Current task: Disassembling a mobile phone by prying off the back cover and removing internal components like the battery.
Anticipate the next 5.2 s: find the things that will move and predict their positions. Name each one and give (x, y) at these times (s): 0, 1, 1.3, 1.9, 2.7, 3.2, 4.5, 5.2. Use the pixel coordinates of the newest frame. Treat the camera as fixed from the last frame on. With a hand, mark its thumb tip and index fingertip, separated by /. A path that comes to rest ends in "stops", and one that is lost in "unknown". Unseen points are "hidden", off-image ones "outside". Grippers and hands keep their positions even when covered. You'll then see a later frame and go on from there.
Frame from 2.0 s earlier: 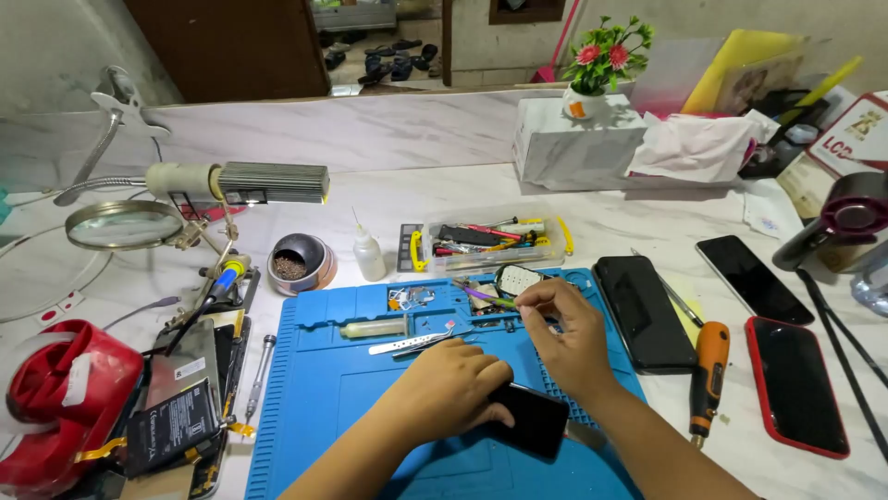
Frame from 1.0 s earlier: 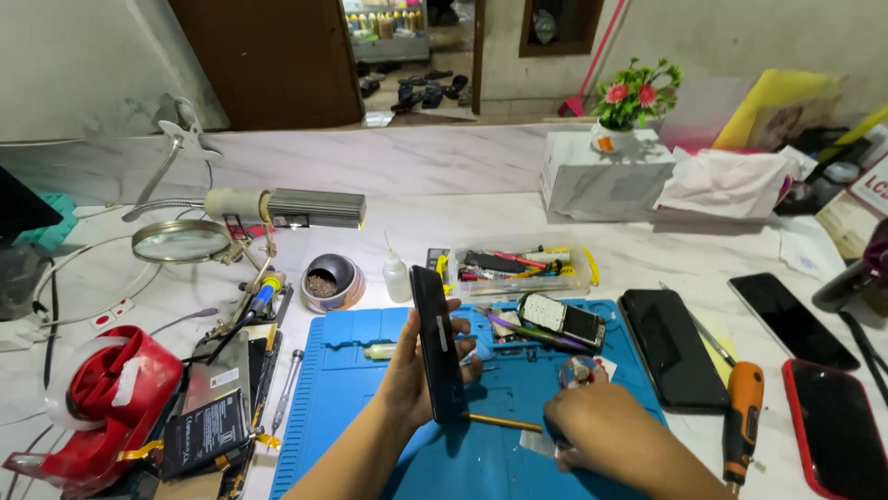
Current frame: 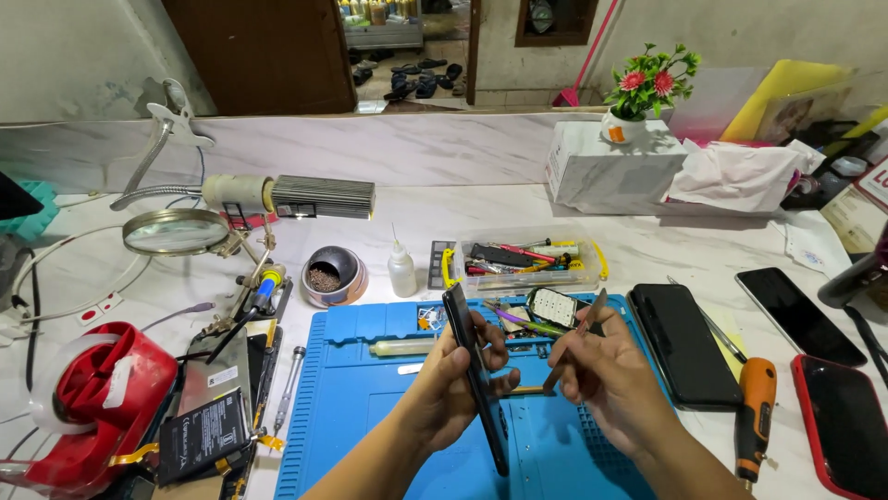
dark blue Oppo smartphone: (476, 378) (503, 375) (491, 372) (489, 375) (490, 371) (496, 370) (485, 360) (486, 361)
flat metal pry tool with red and white label: (574, 343) (590, 379) (570, 387) (567, 382) (571, 394) (589, 373) (583, 367) (574, 392)
left hand: (466, 352)/(484, 324) (512, 363)/(487, 348) (512, 359)/(481, 338) (507, 364)/(448, 307) (505, 360)/(455, 309) (517, 377)/(466, 308) (498, 358)/(449, 298) (506, 362)/(455, 302)
right hand: (570, 335)/(581, 320) (544, 389)/(537, 383) (533, 392)/(523, 381) (535, 390)/(523, 384) (532, 402)/(525, 398) (539, 393)/(532, 395) (533, 385)/(526, 380) (533, 398)/(524, 396)

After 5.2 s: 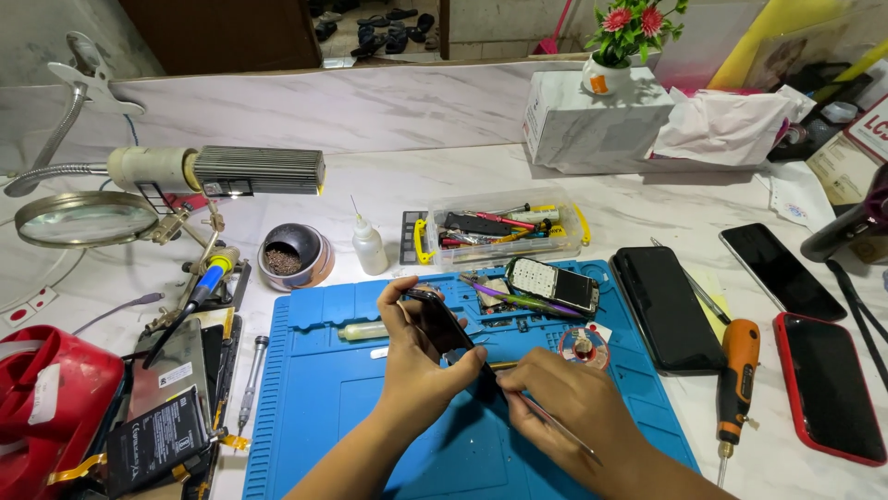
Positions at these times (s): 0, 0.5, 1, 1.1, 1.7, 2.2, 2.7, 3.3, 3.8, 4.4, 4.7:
dark blue Oppo smartphone: (459, 349) (454, 346) (455, 346) (456, 347) (458, 349) (453, 341) (455, 347) (449, 342) (487, 365) (515, 364) (495, 404)
flat metal pry tool with red and white label: (549, 418) (549, 426) (533, 453) (550, 418) (560, 405) (541, 443) (551, 408) (546, 403) (587, 359) (594, 379) (584, 413)
left hand: (481, 349)/(422, 284) (472, 346)/(419, 281) (471, 346)/(418, 283) (471, 345)/(420, 284) (473, 346)/(421, 282) (468, 334)/(410, 279) (467, 338)/(412, 284) (462, 326)/(401, 281) (468, 380)/(444, 394) (524, 397)/(462, 284) (472, 335)/(481, 321)
right hand: (510, 387)/(500, 387) (512, 399)/(505, 401) (503, 405)/(497, 397) (508, 395)/(508, 400) (517, 393)/(513, 399) (513, 403)/(509, 404) (517, 394)/(519, 403) (511, 386)/(505, 386) (563, 334)/(502, 307) (533, 343)/(535, 295) (525, 376)/(494, 333)

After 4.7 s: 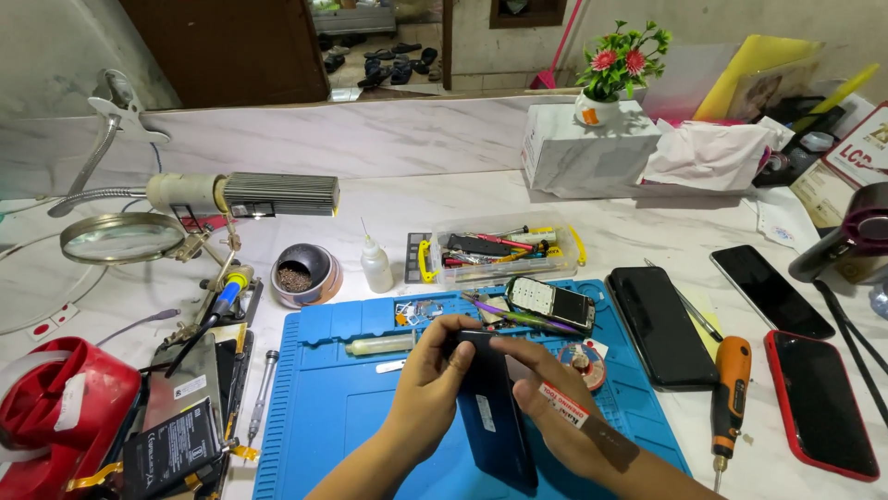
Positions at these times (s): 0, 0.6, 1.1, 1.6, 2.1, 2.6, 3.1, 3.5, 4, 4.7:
flat metal pry tool with red and white label: (576, 415) (596, 433) (616, 424) (620, 443) (615, 404) (611, 393) (607, 445) (602, 409) (611, 431) (619, 402)
left hand: (471, 342)/(480, 331) (497, 375)/(501, 351) (503, 386)/(514, 362) (507, 392)/(524, 369) (532, 404)/(513, 357) (520, 394)/(511, 351) (518, 393)/(514, 346) (497, 380)/(478, 347) (524, 416)/(512, 381) (483, 366)/(497, 347)
right hand: (521, 380)/(492, 342) (524, 396)/(536, 420) (534, 401)/(535, 418) (535, 403)/(535, 424) (532, 387)/(541, 413) (545, 381)/(542, 380) (537, 409)/(536, 396) (530, 392)/(526, 385) (537, 410)/(533, 402) (555, 387)/(551, 378)

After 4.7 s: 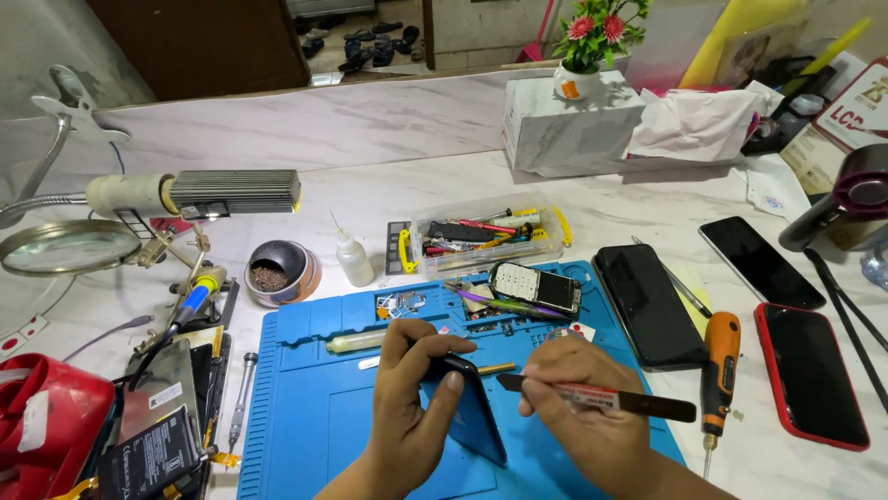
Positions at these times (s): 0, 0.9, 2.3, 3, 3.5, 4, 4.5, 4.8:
dark blue Oppo smartphone: (469, 406) (463, 404) (428, 379) (436, 389) (434, 372) (435, 372) (437, 387) (439, 389)
flat metal pry tool with red and white label: (597, 397) (584, 409) (525, 388) (527, 399) (529, 396) (527, 426) (526, 429) (533, 421)
left hand: (454, 366)/(470, 345) (455, 370)/(476, 348) (414, 328)/(405, 315) (435, 345)/(426, 334) (428, 330)/(414, 305) (443, 370)/(430, 297) (427, 388)/(438, 311) (427, 390)/(442, 319)
right hand: (530, 384)/(526, 375) (515, 395)/(511, 386) (471, 391)/(478, 406) (474, 402)/(481, 415) (481, 394)/(486, 404) (478, 414)/(475, 418) (471, 425)/(478, 433) (478, 420)/(475, 427)

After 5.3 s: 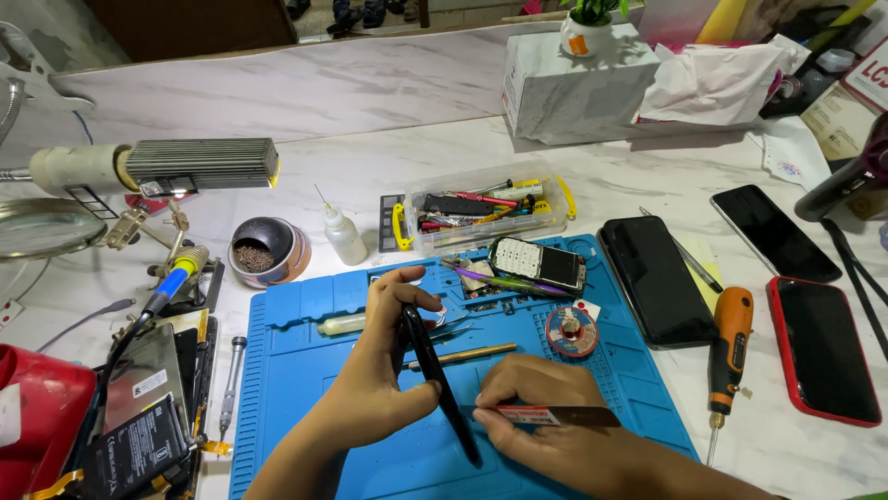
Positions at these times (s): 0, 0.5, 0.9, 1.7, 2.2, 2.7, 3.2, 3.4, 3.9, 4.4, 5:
dark blue Oppo smartphone: (438, 381) (441, 377) (441, 375) (438, 385) (438, 386) (439, 383) (432, 366) (424, 357) (426, 365) (426, 362) (403, 335)
flat metal pry tool with red and white label: (544, 415) (533, 416) (526, 413) (521, 460) (535, 406) (525, 420) (518, 433) (504, 454) (515, 406) (512, 412) (514, 395)
left hand: (425, 383)/(441, 316) (438, 380)/(435, 318) (441, 384)/(438, 320) (423, 392)/(450, 323) (435, 391)/(447, 322) (437, 386)/(444, 325) (425, 369)/(427, 312) (413, 360)/(416, 305) (401, 363)/(416, 299) (399, 363)/(412, 294) (365, 309)/(345, 284)
right hand: (478, 410)/(478, 411) (467, 408)/(474, 409) (466, 405)/(470, 411) (454, 440)/(454, 431) (474, 405)/(481, 398) (461, 409)/(467, 413) (461, 425)/(468, 433) (462, 435)/(460, 438) (463, 412)/(473, 418) (462, 417)/(469, 416) (472, 381)/(466, 381)

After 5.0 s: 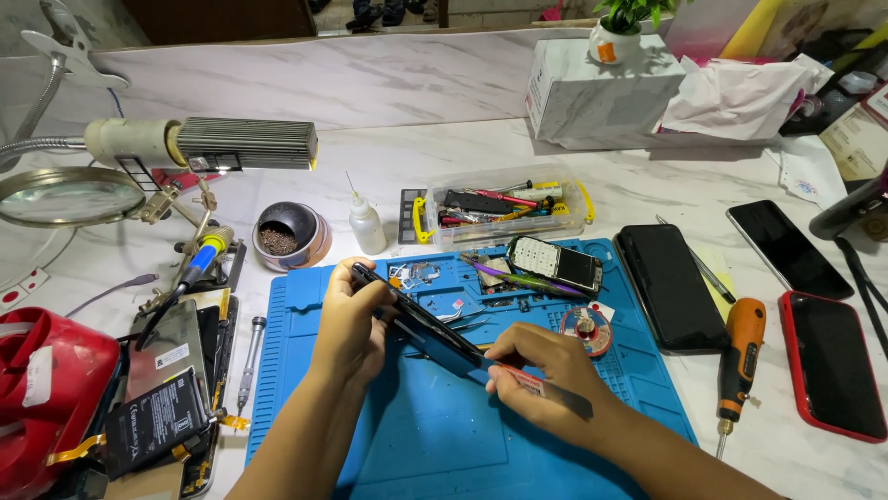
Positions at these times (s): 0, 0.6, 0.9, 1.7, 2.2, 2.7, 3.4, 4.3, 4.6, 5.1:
dark blue Oppo smartphone: (423, 324) (418, 321) (417, 321) (415, 321) (417, 321) (417, 320) (416, 321) (480, 295) (504, 281) (480, 345)
flat metal pry tool with red and white label: (534, 386) (515, 377) (504, 392) (498, 406) (508, 380) (496, 387) (484, 457) (620, 382) (663, 316) (619, 350)
left hand: (388, 296)/(369, 271) (380, 291)/(362, 266) (380, 292)/(362, 265) (382, 292)/(362, 266) (382, 289)/(363, 266) (382, 290)/(364, 265) (385, 289)/(366, 264) (435, 276)/(469, 284) (455, 310)/(464, 304) (482, 345)/(486, 318)
right hand: (493, 370)/(487, 370) (484, 378)/(484, 378) (473, 384)/(480, 388) (470, 390)/(473, 395) (474, 378)/(481, 383) (471, 382)/(474, 387) (455, 400)/(465, 413) (559, 353)/(562, 353) (608, 292)/(607, 299) (555, 334)/(556, 350)

